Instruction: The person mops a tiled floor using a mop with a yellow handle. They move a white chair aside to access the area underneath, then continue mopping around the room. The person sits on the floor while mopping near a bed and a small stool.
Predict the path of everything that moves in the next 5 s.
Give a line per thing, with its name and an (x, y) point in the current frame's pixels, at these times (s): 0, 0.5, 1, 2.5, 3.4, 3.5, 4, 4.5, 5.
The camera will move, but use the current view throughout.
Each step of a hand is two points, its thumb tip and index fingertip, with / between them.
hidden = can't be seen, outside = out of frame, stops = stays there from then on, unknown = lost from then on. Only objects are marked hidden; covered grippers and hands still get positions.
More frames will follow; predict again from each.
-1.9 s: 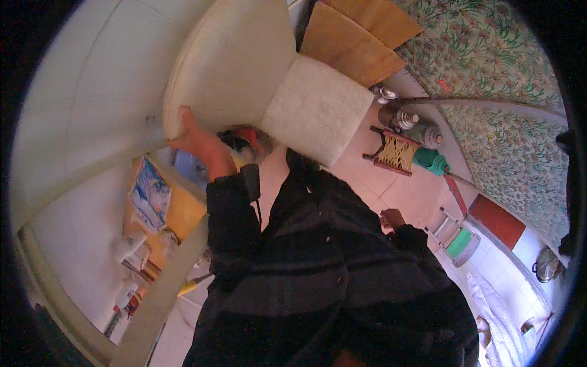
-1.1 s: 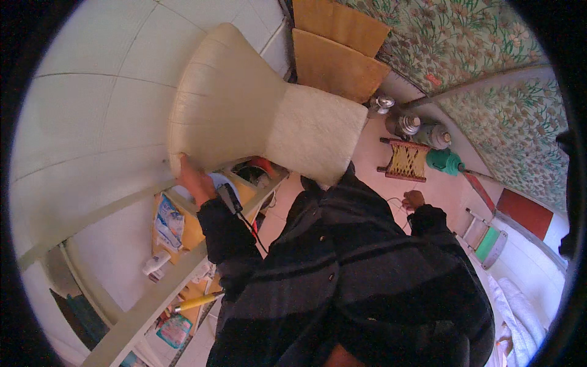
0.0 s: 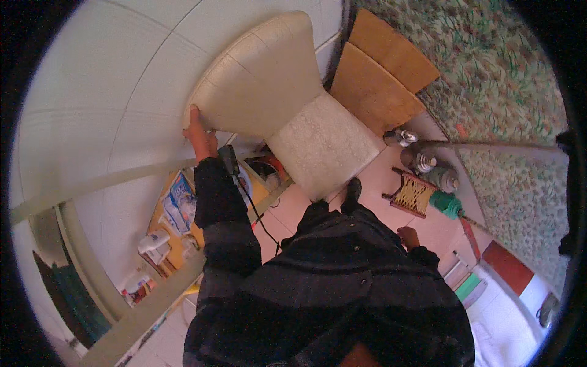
mop with yellow handle: (216, 287) (216, 287) (216, 287) (216, 287) (221, 324) (222, 322) (306, 298) (386, 306) (413, 281)
left hand: (195, 107)/(193, 117) (211, 90)/(188, 87) (205, 95)/(184, 93) (294, 258)/(291, 253) (215, 262)/(218, 264) (219, 261)/(224, 265) (320, 268)/(315, 263) (383, 282)/(381, 277) (415, 279)/(414, 272)
right hand: (396, 235)/(400, 236) (412, 220)/(411, 224) (395, 235)/(397, 234) (394, 246)/(395, 243) (407, 263)/(406, 258) (408, 262)/(408, 259) (385, 290)/(374, 272) (446, 303)/(441, 307) (474, 320)/(467, 324)

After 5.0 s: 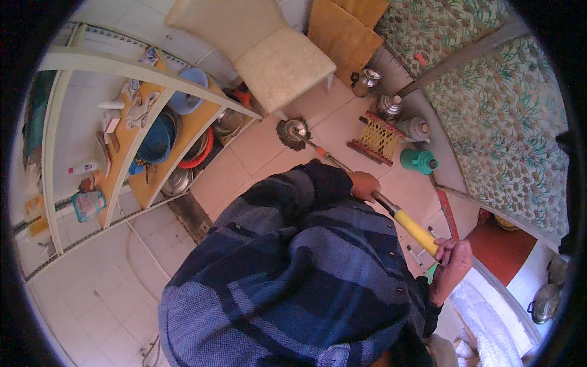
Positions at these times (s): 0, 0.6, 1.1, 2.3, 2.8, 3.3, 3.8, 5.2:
mop with yellow handle: (361, 183) (339, 176) (386, 205) (367, 164) (393, 196) (403, 172) (400, 121) (410, 147)
left hand: (371, 205)/(370, 197) (343, 196)/(338, 187) (368, 222)/(365, 215) (350, 180)/(351, 175) (377, 216)/(377, 210) (399, 191)/(397, 186) (397, 143)/(397, 137) (406, 165)/(405, 160)
right hand: (460, 240)/(449, 251) (429, 202)/(422, 205) (449, 241)/(444, 241) (402, 245)/(406, 235) (421, 296)/(432, 282) (439, 281)/(450, 267) (468, 216)/(473, 197) (462, 223)/(463, 204)

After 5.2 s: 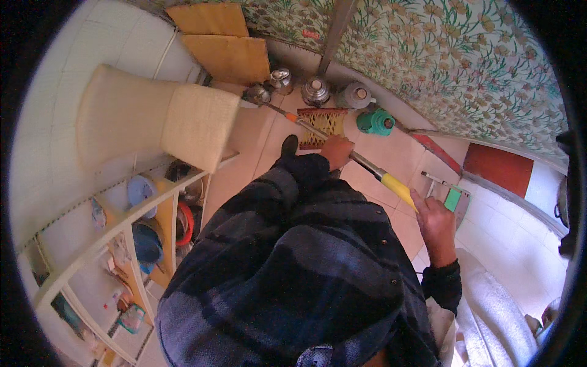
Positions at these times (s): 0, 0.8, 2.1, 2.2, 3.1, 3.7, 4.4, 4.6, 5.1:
mop with yellow handle: (339, 149) (353, 192) (332, 225) (336, 226) (276, 233) (303, 236) (306, 214) (312, 220) (363, 238)
left hand: (350, 159)/(348, 154) (371, 200)/(367, 193) (347, 223)/(348, 219) (350, 225)/(352, 221) (292, 224)/(285, 219) (319, 226)/(316, 222) (319, 209)/(319, 206) (322, 215)/(322, 212) (374, 237)/(370, 230)
right hand: (424, 211)/(416, 191) (429, 253)/(429, 231) (395, 268)/(394, 255) (401, 270)/(402, 256) (329, 249)/(320, 236) (363, 246)/(355, 235) (366, 249)/(365, 235) (369, 255)/(369, 243) (425, 260)/(426, 246)

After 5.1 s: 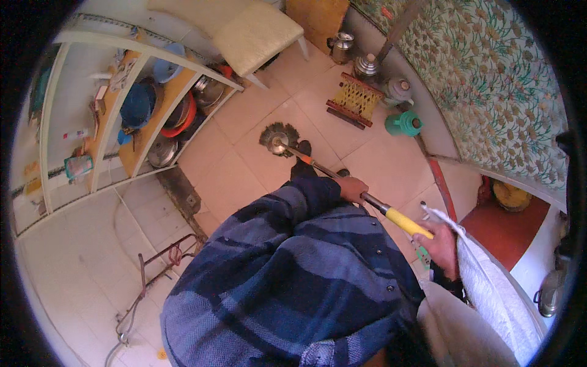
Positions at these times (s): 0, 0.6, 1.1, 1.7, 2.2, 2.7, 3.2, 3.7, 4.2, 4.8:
mop with yellow handle: (351, 188) (199, 114) (174, 123) (170, 132) (173, 132) (291, 102) (342, 153) (396, 209) (375, 203) (373, 183)
left hand: (359, 204)/(358, 196) (198, 98)/(203, 105) (166, 110)/(174, 116) (165, 119)/(170, 124) (170, 118)/(175, 124) (300, 105)/(300, 101) (345, 167)/(347, 162) (395, 222)/(397, 219) (367, 213)/(369, 212) (362, 195)/(364, 193)
right hand: (415, 234)/(419, 221) (370, 163)/(370, 155) (354, 147)/(355, 139) (333, 122)/(333, 115) (325, 123)/(323, 117) (375, 61)/(360, 54) (468, 193)/(450, 206) (458, 311)/(447, 317) (395, 296)/(393, 289) (380, 270)/(383, 263)

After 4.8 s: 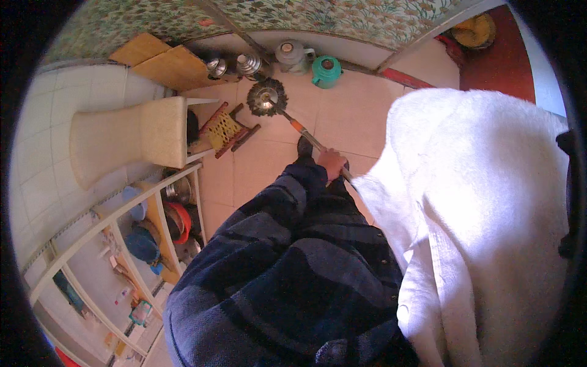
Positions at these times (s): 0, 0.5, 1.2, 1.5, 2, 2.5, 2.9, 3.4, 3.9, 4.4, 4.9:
mop with yellow handle: (330, 157) (363, 185) (355, 163) (367, 172) (347, 203) (271, 222) (258, 235) (323, 225) (349, 216) (273, 240) (247, 265)
left hand: (339, 168)/(340, 165) (367, 206)/(369, 198) (367, 171)/(366, 164) (382, 185)/(380, 175) (364, 210)/(364, 198) (291, 213)/(284, 205) (280, 228)/(268, 220) (339, 215)/(334, 209) (367, 207)/(364, 203) (290, 224)/(282, 222) (263, 249)/(255, 248)
right hand: (389, 234)/(390, 223) (419, 280)/(419, 270) (443, 265)/(442, 254) (449, 257)/(447, 245) (434, 242)/(434, 223) (322, 238)/(316, 223) (295, 245)/(289, 234) (386, 235)/(378, 222) (425, 226)/(419, 209) (308, 241)/(302, 230) (260, 264)/(254, 258)

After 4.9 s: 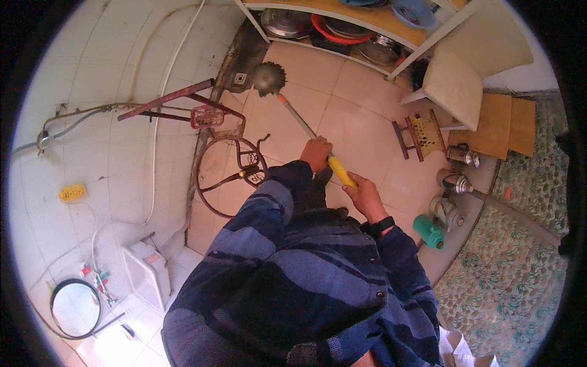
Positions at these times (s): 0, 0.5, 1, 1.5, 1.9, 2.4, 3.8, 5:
mop with yellow handle: (316, 140) (351, 175) (353, 165) (295, 126) (326, 138) (391, 214) (299, 251) (303, 283)
left hand: (326, 160)/(328, 151) (359, 196)/(363, 184) (365, 179)/(363, 173) (311, 142)/(309, 136) (339, 155)/(340, 148) (391, 222)/(394, 218) (299, 250)/(302, 248) (292, 281)/(295, 279)
right hand: (346, 188)/(349, 175) (395, 229)/(398, 214) (410, 214)/(411, 200) (346, 158)/(347, 146) (388, 186)/(389, 170) (414, 288)/(421, 278) (293, 314)/(303, 308) (277, 332)/(288, 331)

